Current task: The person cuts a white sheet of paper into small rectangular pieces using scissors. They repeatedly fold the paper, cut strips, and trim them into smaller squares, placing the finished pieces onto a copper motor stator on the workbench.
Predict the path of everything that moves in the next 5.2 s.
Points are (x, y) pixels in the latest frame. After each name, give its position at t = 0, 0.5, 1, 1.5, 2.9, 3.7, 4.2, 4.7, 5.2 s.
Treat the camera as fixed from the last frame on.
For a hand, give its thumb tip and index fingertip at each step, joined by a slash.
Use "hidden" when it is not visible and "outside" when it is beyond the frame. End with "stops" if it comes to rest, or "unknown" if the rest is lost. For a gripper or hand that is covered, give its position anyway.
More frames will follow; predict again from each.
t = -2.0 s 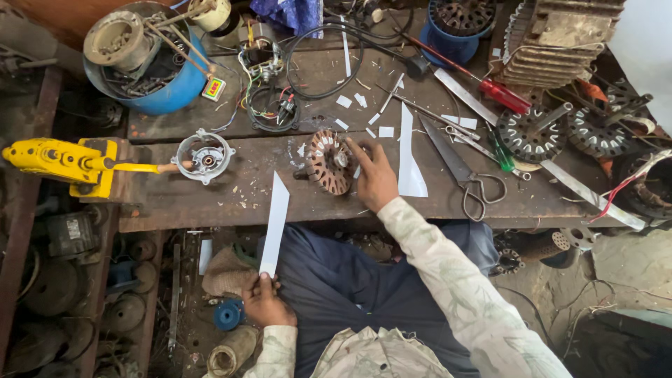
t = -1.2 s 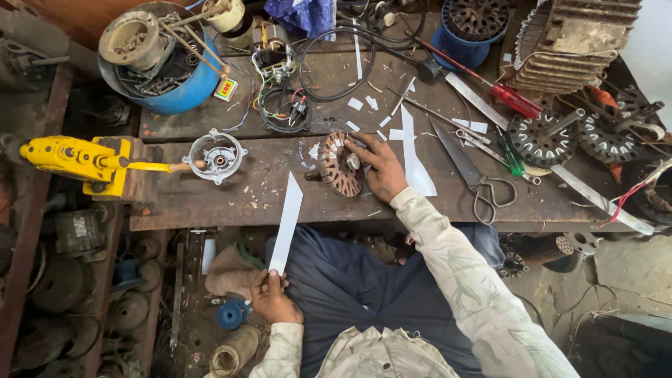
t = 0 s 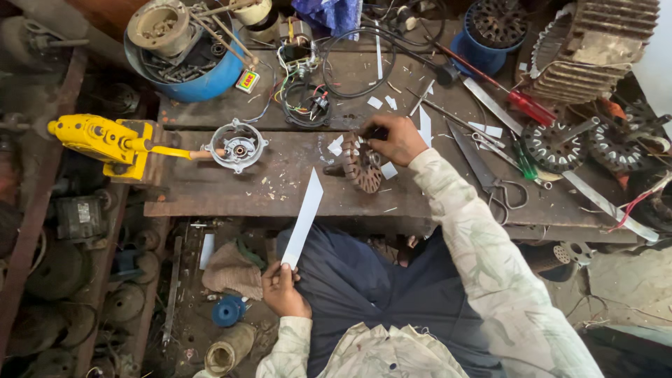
large metal scissors: (490, 184) (490, 184) (490, 184) (490, 184) (454, 276) (455, 272) stops
long white paper strip with slanted tip: (303, 218) (304, 219) (304, 217) (301, 219) (478, 156) (495, 174) (496, 173) (498, 176) (471, 169)
left hand: (285, 266)/(279, 263) (286, 266)/(280, 263) (285, 265)/(279, 262) (283, 267)/(278, 263) (407, 188)/(403, 176) (421, 197)/(417, 187) (423, 197)/(420, 188) (426, 197)/(422, 188) (429, 195)/(426, 185)
right hand: (370, 144)/(365, 131) (366, 148)/(361, 135) (368, 147)/(365, 133) (391, 154)/(394, 143) (473, 325)/(447, 268) (453, 306)/(447, 256) (455, 305)/(448, 257) (449, 305)/(447, 257) (445, 300)/(445, 257)

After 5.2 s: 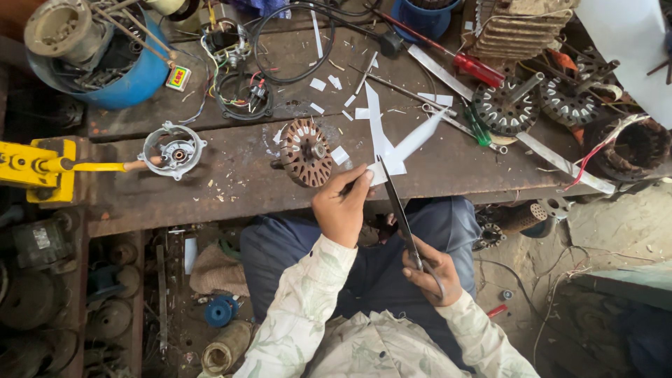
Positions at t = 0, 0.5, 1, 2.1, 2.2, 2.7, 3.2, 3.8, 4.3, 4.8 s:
large metal scissors: (411, 244) (416, 234) (415, 230) (438, 173) stops
long white paper strip with slanted tip: (414, 142) (358, 136) (358, 136) (358, 136) (358, 136) (352, 127) (362, 132) (390, 187) (402, 196) (416, 199)
small white paper rectangle: (376, 174) (388, 181) (389, 186) (349, 238) (343, 242) (343, 242) (349, 244) (355, 210) (358, 217) (365, 219)
left hand: (369, 176)/(365, 166) (382, 181)/(379, 173) (382, 186)/(378, 178) (346, 243)/(343, 237) (339, 245)/(335, 240) (340, 246)/(336, 243) (346, 249)/(342, 242) (350, 217)/(343, 205) (351, 227)/(344, 206) (356, 228)/(357, 216)
right hand: (406, 278)/(403, 234) (428, 263)/(406, 228) (415, 258)/(406, 224) (449, 187)/(453, 164) (453, 187)/(452, 165) (364, 162)/(375, 143) (381, 155)/(395, 145) (375, 210)/(369, 204) (375, 221)/(369, 214) (380, 224)/(377, 217)

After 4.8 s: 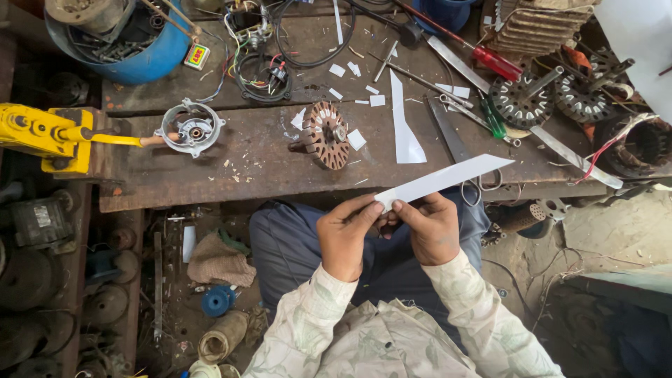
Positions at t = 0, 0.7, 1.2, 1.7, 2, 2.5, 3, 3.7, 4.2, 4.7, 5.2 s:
large metal scissors: (461, 156) (461, 156) (461, 156) (461, 164) (459, 201) (424, 228) (423, 219) (424, 218) (445, 205) (427, 188) (422, 263)
long white paper strip with slanted tip: (441, 178) (444, 182) (410, 173) (400, 148) (415, 147) (427, 151) (426, 152) (431, 147) (426, 95) stops
small white paper rectangle: (385, 200) (388, 198) (375, 189) (369, 164) (382, 162) (393, 164) (393, 164) (396, 161) (400, 195) (393, 207) (379, 207)
left hand: (377, 208)/(377, 196) (381, 209)/(380, 196) (370, 198)/(368, 188) (365, 170)/(363, 163) (377, 167)/(374, 163) (386, 169)/(384, 163) (387, 169)/(385, 164) (390, 165)/(389, 160) (391, 201)/(392, 195) (388, 219)/(388, 207) (374, 211)/(374, 206)
right hand: (399, 205)/(397, 198) (403, 205)/(401, 198) (446, 179)/(452, 164) (465, 186)/(474, 154) (454, 220)/(469, 196) (436, 250)/(414, 219) (421, 249)/(413, 214) (419, 246)/(413, 213) (425, 227)/(441, 187) (405, 214)/(418, 172) (452, 276)/(399, 245)

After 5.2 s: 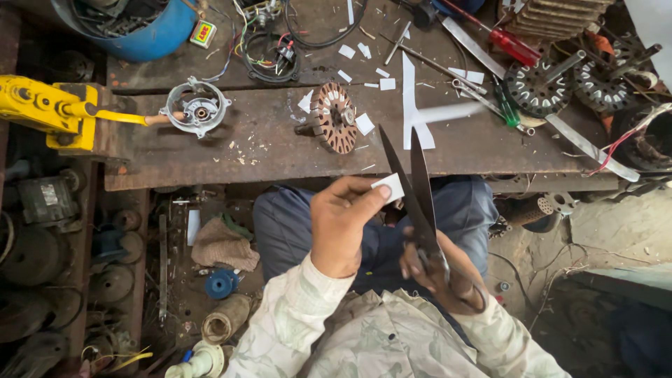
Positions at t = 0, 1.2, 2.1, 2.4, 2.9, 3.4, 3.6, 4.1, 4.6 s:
large metal scissors: (430, 247) (433, 245) (452, 222) (450, 209) (471, 140) (476, 138) stops
long white paper strip with slanted tip: (449, 112) (449, 112) (449, 112) (449, 112) (449, 112) (406, 141) (389, 151) (453, 147) (490, 174)
small white paper rectangle: (387, 189) (400, 183) (379, 163) (379, 168) (359, 222) (358, 215) (371, 180) (387, 170) (408, 187)
small white paper rectangle: hidden hidden (380, 149) (379, 125) stops
left hand: (381, 193)/(382, 188) (394, 187)/(393, 182) (377, 164)/(374, 152) (379, 173)/(369, 159) (356, 222)/(356, 211) (353, 218)/(351, 210) (361, 185)/(358, 179) (381, 176)/(377, 170) (401, 196)/(397, 186)
right hand: (460, 261)/(405, 229) (430, 287)/(414, 234) (435, 247)/(447, 207) (436, 227)/(459, 197) (469, 157)/(475, 146) (415, 90)/(412, 84) (411, 156)/(397, 147) (428, 188)/(435, 175) (422, 194)/(419, 188)

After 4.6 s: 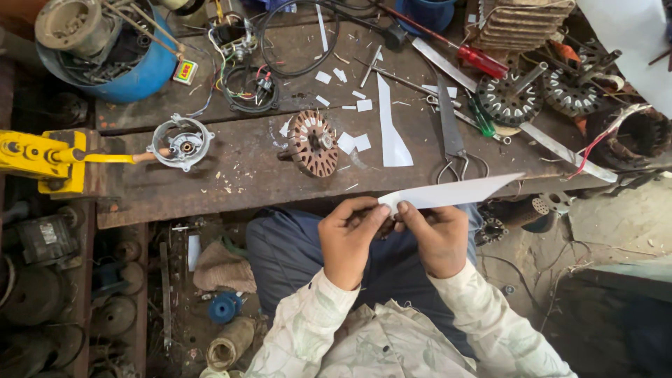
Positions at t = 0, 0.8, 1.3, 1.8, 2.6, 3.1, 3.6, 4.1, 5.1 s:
large metal scissors: (456, 153) (456, 153) (456, 153) (455, 150) (425, 228) (422, 211) (419, 211) (416, 212) (472, 159)
long white paper strip with slanted tip: (449, 193) (468, 215) (464, 196) (418, 148) (418, 118) (432, 137) (431, 140) (418, 138) (417, 135)
small white paper rectangle: (388, 204) (401, 213) (400, 199) (376, 168) (379, 137) (391, 154) (390, 156) (390, 158) (381, 215)
left hand: (383, 212)/(379, 203) (392, 219)/(393, 206) (392, 207)/(391, 194) (368, 176)/(366, 168) (373, 144)/(370, 137) (384, 159)/(382, 153) (383, 159)/(382, 153) (382, 161)/(380, 155) (377, 221)/(375, 218)
right hand: (404, 208)/(401, 203) (416, 218)/(418, 209) (416, 205)/(416, 198) (452, 178)/(470, 150) (456, 260)/(413, 223) (424, 235)/(404, 202) (410, 238)/(405, 201) (407, 235)/(404, 204) (474, 180)/(480, 160)

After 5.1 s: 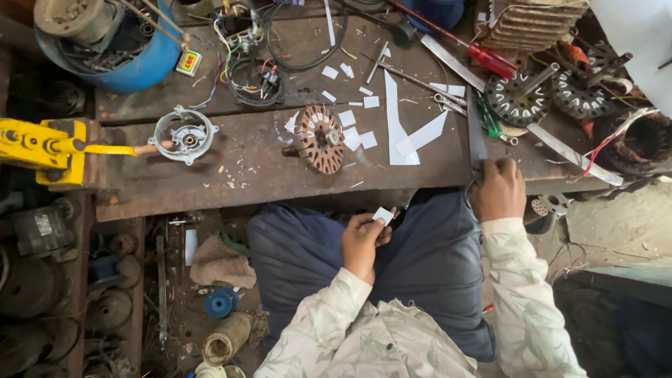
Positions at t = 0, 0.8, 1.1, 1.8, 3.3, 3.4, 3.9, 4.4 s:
large metal scissors: (478, 163) (477, 165) (477, 165) (477, 165) (477, 165) (477, 165) (472, 175) (426, 233)
long white paper strip with slanted tip: (422, 136) (388, 199) (400, 201) (431, 191) (429, 175) (415, 168) (403, 156) (412, 137)
small white paper rectangle: (383, 216) (371, 196) (389, 202) (389, 199) (389, 188) (378, 181) (378, 169) (383, 151)
left hand: (380, 222)/(378, 219) (366, 201)/(362, 194) (382, 203)/(377, 195) (381, 207)/(378, 197) (382, 195)/(380, 186) (370, 187)/(368, 179) (372, 174)/(370, 169) (376, 158)/(375, 151)
right hand: (478, 184)/(485, 164) (402, 199)/(386, 187) (408, 198)/(400, 176) (404, 208)/(401, 202) (416, 206)/(420, 190) (438, 190)/(453, 172) (466, 193)/(488, 158) (445, 256)/(416, 224)

